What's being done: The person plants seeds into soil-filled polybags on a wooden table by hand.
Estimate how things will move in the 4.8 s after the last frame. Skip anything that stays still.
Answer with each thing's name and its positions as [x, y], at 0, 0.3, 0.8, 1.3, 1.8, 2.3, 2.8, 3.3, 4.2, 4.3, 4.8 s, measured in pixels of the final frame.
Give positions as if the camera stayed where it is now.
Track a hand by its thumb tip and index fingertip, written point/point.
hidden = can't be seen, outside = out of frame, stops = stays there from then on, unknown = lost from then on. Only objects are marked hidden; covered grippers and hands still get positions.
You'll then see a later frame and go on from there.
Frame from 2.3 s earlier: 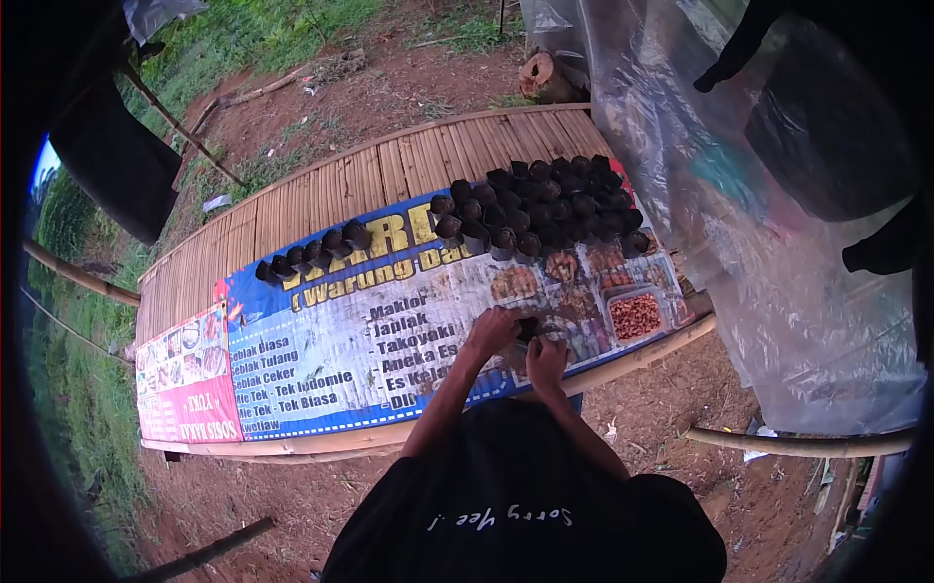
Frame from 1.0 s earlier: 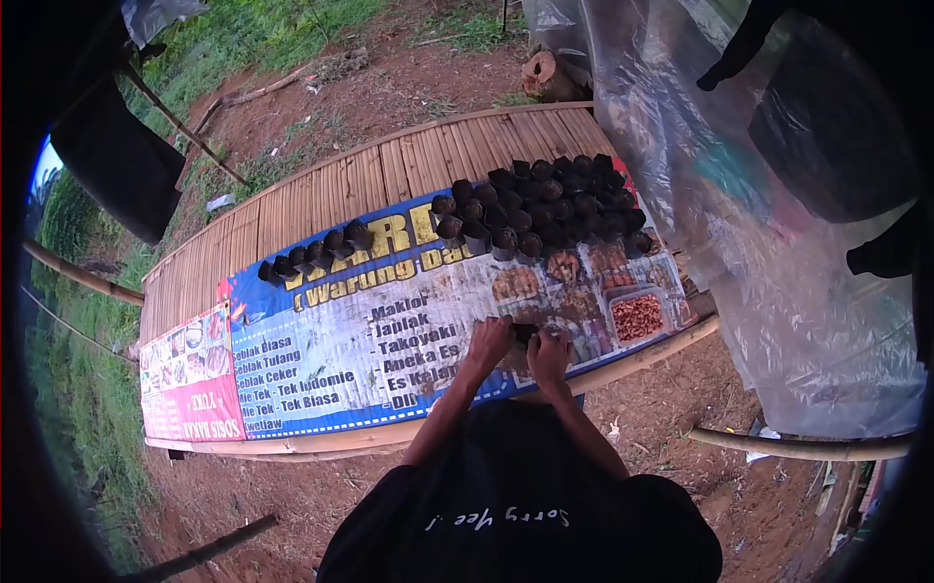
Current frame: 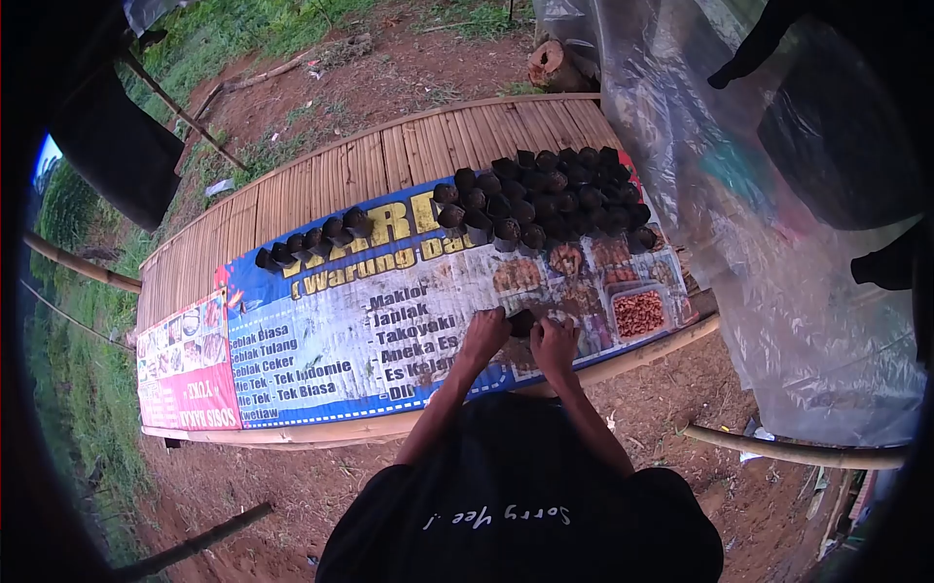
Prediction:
left hand: [503, 322]/[500, 323] [512, 314]/[508, 311] [515, 330]/[505, 331] [510, 323]/[506, 319] [520, 315]/[517, 312] [512, 327]/[511, 324] [511, 309]/[507, 308] [509, 328]/[501, 327] [519, 315]/[520, 307] [519, 310]/[515, 305] [511, 329]/[508, 325]
right hand: [537, 326]/[541, 329] [534, 331]/[538, 336] [535, 318]/[546, 319] [537, 334]/[541, 335] [527, 345]/[533, 351] [540, 327]/[547, 330] [528, 334]/[534, 341] [533, 321]/[547, 326] [525, 340]/[529, 347] [531, 335]/[536, 347] [538, 323]/[544, 325]

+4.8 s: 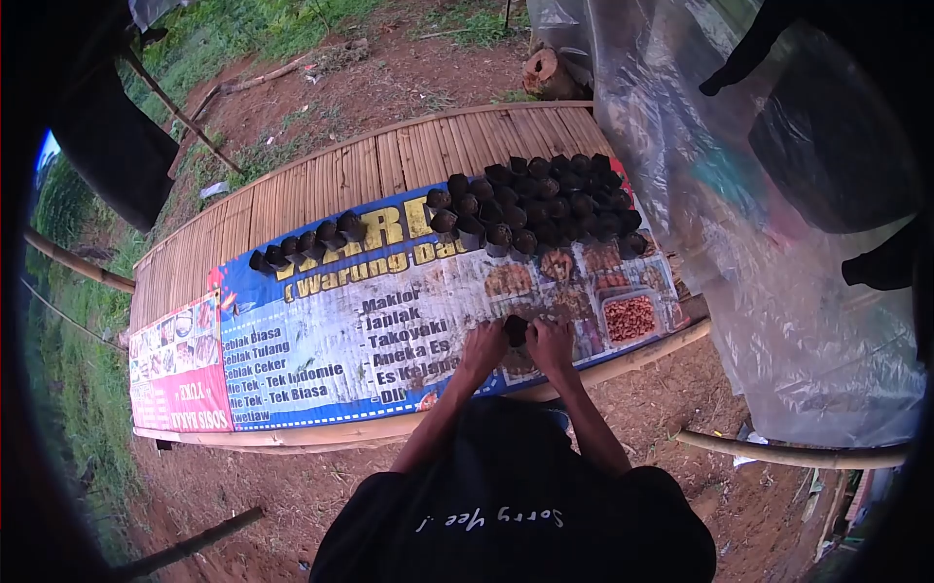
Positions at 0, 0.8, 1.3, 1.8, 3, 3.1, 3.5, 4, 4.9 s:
left hand: [502, 333]/[499, 329] [493, 334]/[490, 333] [495, 336]/[492, 335] [492, 330]/[488, 331] [491, 334]/[486, 335] [491, 333]/[486, 334] [492, 338]/[487, 338] [495, 340]/[491, 339] [496, 358]/[497, 336]
right hand: [529, 327]/[535, 329] [522, 335]/[526, 339] [514, 334]/[519, 336] [520, 328]/[524, 332] [515, 333]/[519, 337] [515, 330]/[519, 335] [518, 334]/[522, 339] [521, 334]/[527, 340] [516, 362]/[529, 337]

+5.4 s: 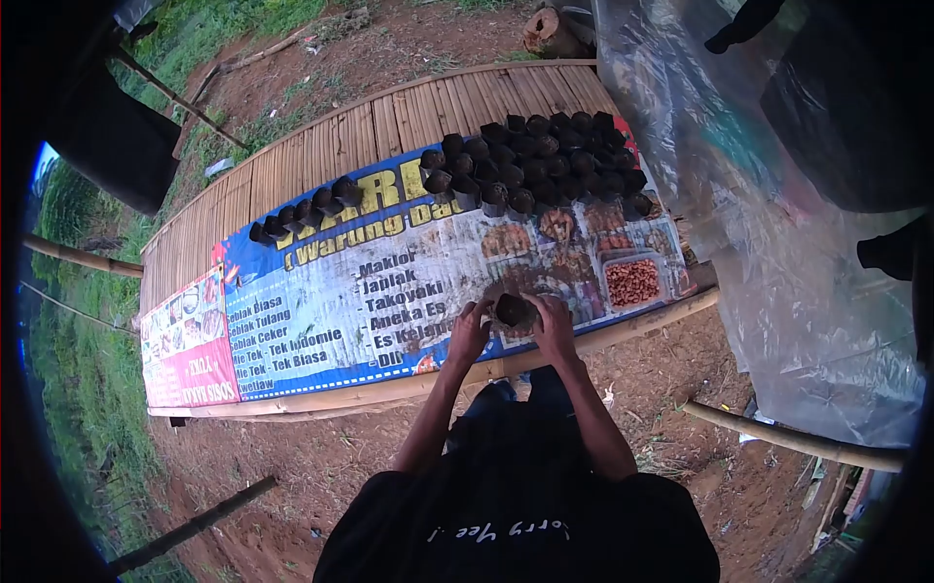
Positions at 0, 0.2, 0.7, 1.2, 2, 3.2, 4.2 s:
black soil-filled polybag: [514, 310] [511, 310] [507, 309] [511, 312] [508, 317] [512, 323] [400, 320]
left hand: [491, 324]/[493, 305] [490, 317]/[493, 301] [485, 323]/[484, 307] [491, 305]/[485, 299] [490, 314]/[487, 313] [482, 325]/[478, 318] [403, 336]/[386, 319]
right hand: [530, 326]/[529, 299] [535, 321]/[519, 309] [520, 323]/[513, 315] [534, 314]/[524, 305] [520, 308]/[527, 307] [530, 320]/[533, 309] [414, 330]/[407, 305]

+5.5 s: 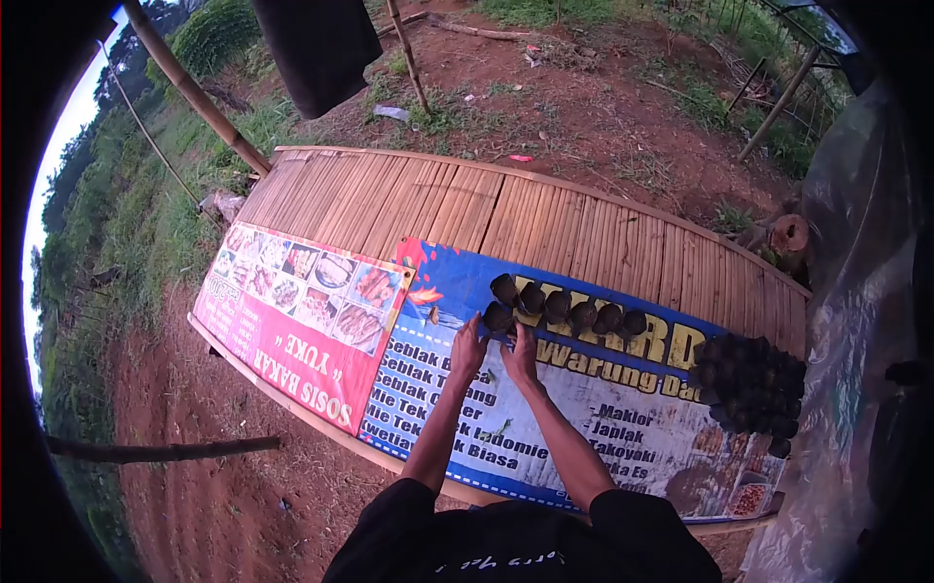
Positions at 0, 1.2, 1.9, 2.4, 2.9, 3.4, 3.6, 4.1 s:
black soil-filled polybag: [779, 447] [779, 447] [779, 447] [779, 447] [782, 449] [760, 463] [720, 473] [698, 484]
left hand: [487, 336]/[478, 312] [618, 496]/[612, 487] [668, 506]/[668, 493] [702, 492]/[708, 472] [684, 479]/[682, 473] [693, 487]/[692, 475] [712, 486]/[703, 476] [695, 486]/[690, 485]
right hand: [500, 344]/[513, 318] [672, 494]/[699, 482] [681, 503]/[691, 484] [777, 459]/[784, 455] [789, 450]/[790, 451] [770, 467]/[767, 470] [737, 472]/[737, 475] [712, 487]/[713, 487]

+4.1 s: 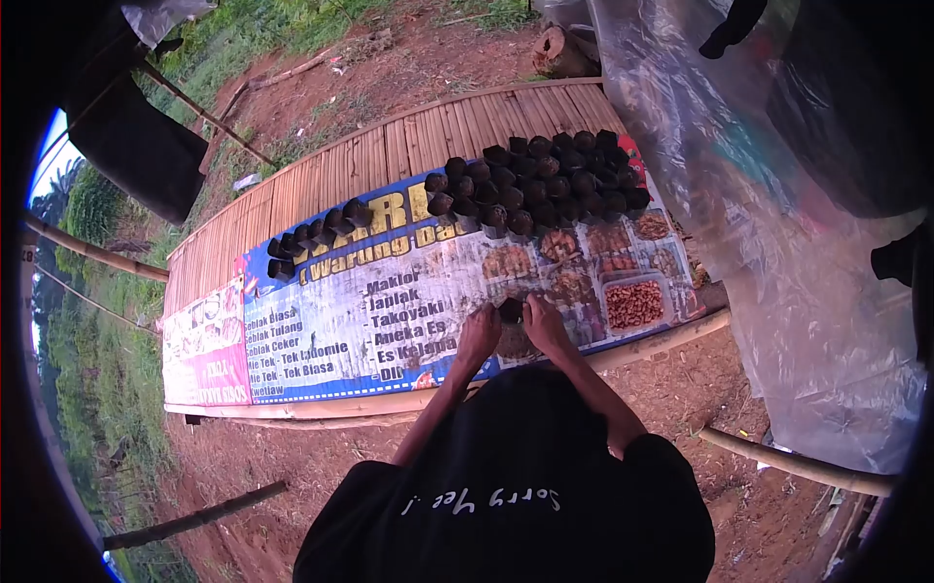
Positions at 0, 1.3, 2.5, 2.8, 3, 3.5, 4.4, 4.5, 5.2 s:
left hand: [495, 312]/[492, 315] [519, 336]/[507, 304] [520, 333]/[506, 304] [520, 334]/[505, 304] [520, 334]/[507, 305] [518, 334]/[505, 304] [515, 332]/[510, 304] [515, 330]/[510, 304] [518, 339]/[514, 310]
right hand: [523, 305]/[530, 305] [537, 309]/[537, 301] [515, 306]/[520, 307] [513, 309]/[518, 308] [514, 307]/[518, 306] [511, 308]/[516, 308] [514, 317]/[519, 315] [520, 323]/[520, 321] [523, 320]/[527, 318]

